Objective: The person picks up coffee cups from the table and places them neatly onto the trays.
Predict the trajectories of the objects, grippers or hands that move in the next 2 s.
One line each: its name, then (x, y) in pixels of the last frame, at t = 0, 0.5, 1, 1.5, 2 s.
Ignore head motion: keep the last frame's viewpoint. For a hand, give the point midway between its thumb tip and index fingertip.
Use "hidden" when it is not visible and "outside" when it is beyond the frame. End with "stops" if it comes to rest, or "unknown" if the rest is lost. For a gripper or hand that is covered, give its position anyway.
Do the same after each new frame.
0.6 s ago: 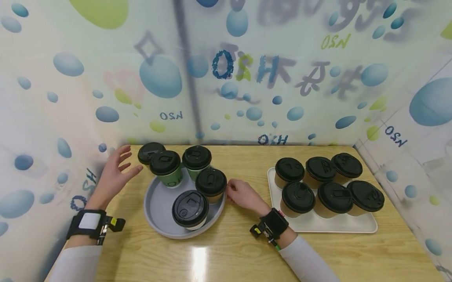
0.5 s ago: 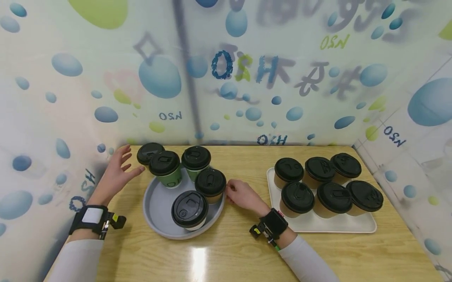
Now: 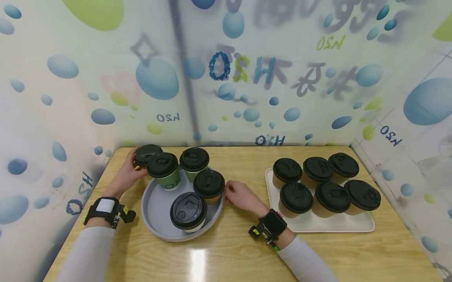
brown paper coffee cup with black lid: (148, 156) (142, 156) (121, 163) (122, 181) (144, 201)
left hand: (140, 157) (135, 157) (112, 163) (113, 181) (135, 201)

